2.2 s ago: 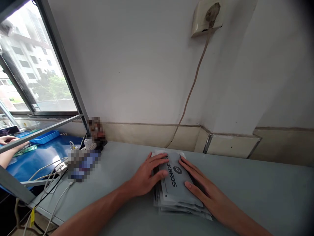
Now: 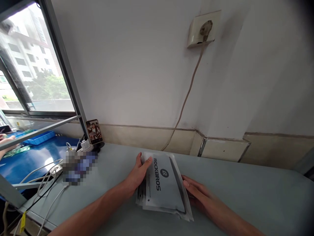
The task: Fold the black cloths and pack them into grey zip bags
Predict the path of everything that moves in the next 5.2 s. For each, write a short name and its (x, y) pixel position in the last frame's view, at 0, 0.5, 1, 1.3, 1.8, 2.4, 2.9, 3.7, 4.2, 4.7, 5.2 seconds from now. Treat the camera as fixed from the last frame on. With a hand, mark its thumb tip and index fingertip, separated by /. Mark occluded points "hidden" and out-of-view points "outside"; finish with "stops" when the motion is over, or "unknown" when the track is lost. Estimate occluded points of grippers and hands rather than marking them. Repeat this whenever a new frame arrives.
grey ROCKBROS zip bag: (165, 181) (167, 183) (188, 172) (197, 164) (197, 166) (192, 171) (186, 176) (187, 208) (181, 218) (178, 225) (178, 199)
grey ROCKBROS zip bag: hidden hidden (165, 188) (167, 173) (154, 171) (144, 168) (125, 161) (114, 164) stops
stack of grey zip bags: (161, 195) (161, 195) (162, 193) (160, 183) (149, 178) (141, 175) (125, 167) (123, 170) stops
left hand: (149, 157)/(141, 153) (151, 158)/(145, 152) (162, 173)/(165, 168) (195, 235)/(196, 211) (188, 223)/(181, 193) (171, 216)/(168, 192) (148, 193)/(144, 182) (169, 179)/(165, 168) (177, 188)/(170, 194) (180, 192)/(174, 199) (158, 161)/(156, 169)
right hand: (182, 178)/(171, 180) (181, 178)/(190, 191) (202, 167)/(202, 172) (214, 165)/(213, 160) (212, 167)/(210, 163) (205, 168)/(203, 165) (198, 171)/(195, 167) (188, 191)/(185, 189) (181, 183)/(187, 197) (177, 190)/(187, 201) (189, 179)/(197, 191)

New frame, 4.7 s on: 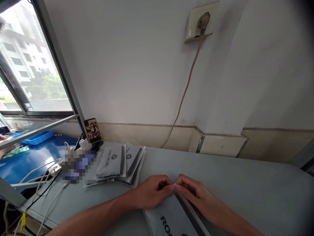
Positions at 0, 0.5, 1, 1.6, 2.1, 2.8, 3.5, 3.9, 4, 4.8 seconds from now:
grey ROCKBROS zip bag: (174, 220) (176, 195) (177, 194) (176, 214) (180, 184) (176, 187) (163, 166) (162, 173) (164, 174) (158, 171)
black cloth: hidden hidden hidden hidden hidden (193, 173) hidden hidden hidden (184, 182)
left hand: (176, 188)/(171, 194) (155, 158)/(153, 166) (154, 159)/(153, 166) (166, 172)/(166, 177) (166, 174)/(166, 171) (162, 171)/(155, 154) (153, 162)/(142, 148) (149, 173)/(162, 163) (154, 176)/(167, 175) (160, 181)/(162, 176)
right hand: (173, 186)/(183, 197) (185, 175)/(194, 186) (192, 168)/(191, 176) (181, 209)/(170, 199) (183, 176)/(175, 173) (188, 169)/(182, 170) unknown

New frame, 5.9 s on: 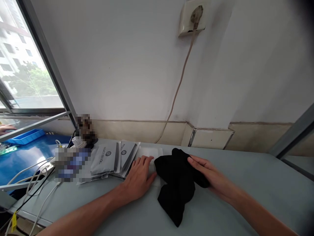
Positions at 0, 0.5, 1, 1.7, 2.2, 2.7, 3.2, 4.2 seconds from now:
grey ROCKBROS zip bag: (150, 161) (150, 161) (155, 157) (151, 162) (152, 163) (154, 187) (154, 183) (153, 176)
black cloth: (179, 180) (179, 159) (196, 187) (191, 180) (199, 200) (193, 195) (184, 187) (211, 183)
left hand: (154, 174)/(156, 160) (140, 156)/(145, 153) (160, 176)/(166, 163) (163, 181)/(162, 162) (169, 188)/(170, 182) (159, 162)/(158, 163) (152, 166)/(155, 161) (166, 187)/(168, 180)
right hand: (186, 158)/(180, 165) (207, 146)/(207, 150) (200, 156)/(194, 150) (202, 151)/(193, 149) (188, 161)/(182, 159) (192, 150)/(191, 150) (192, 186)/(201, 191) (209, 164)/(202, 153)

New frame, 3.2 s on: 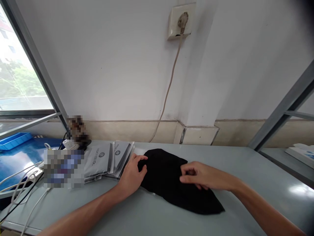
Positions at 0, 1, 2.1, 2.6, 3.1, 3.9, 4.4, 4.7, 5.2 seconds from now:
grey ROCKBROS zip bag: (146, 181) (146, 174) (139, 170) stops
black cloth: (174, 182) (200, 177) (206, 183) (232, 184) (233, 184) (231, 184) stops
left hand: (145, 164)/(148, 159) (158, 184)/(160, 176) (154, 180)/(157, 169) (153, 181)/(156, 171) (153, 181)/(156, 171) (153, 182)/(156, 171) (153, 182)/(156, 174) (132, 152)/(131, 150) (113, 153)/(109, 156)
right hand: (181, 180)/(189, 185) (198, 159)/(192, 149) (181, 165)/(177, 153) (208, 163)/(217, 166) (196, 161)/(204, 158) (186, 163)/(194, 174) (183, 163)/(191, 173) (179, 163)/(187, 172) (177, 164)/(185, 172)

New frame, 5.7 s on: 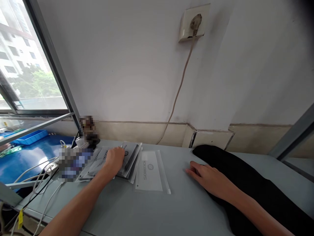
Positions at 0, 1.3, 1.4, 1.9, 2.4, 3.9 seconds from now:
grey ROCKBROS zip bag: (104, 161) (179, 213) (179, 213) (173, 207) (159, 173) (155, 167)
left hand: (117, 155)/(120, 157) (170, 179)/(163, 190) (170, 180)/(161, 190) (163, 165)/(154, 174) (142, 145)/(141, 155) (141, 158)/(141, 159)
right hand: (188, 168)/(196, 177) (172, 181)/(180, 190) (170, 182)/(182, 191) (173, 175)/(186, 186) (184, 163)/(184, 171) (204, 149)/(201, 143)

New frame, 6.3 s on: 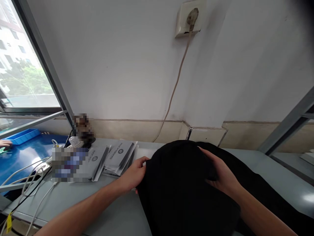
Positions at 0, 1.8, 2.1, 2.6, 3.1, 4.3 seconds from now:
black cloth: (184, 193) (178, 188) (177, 190) (179, 196) stops
right hand: (197, 145)/(191, 157) (180, 166)/(180, 168) (179, 162)/(178, 164) (184, 164)/(182, 164) (180, 164)/(178, 158) (185, 170)/(178, 154)

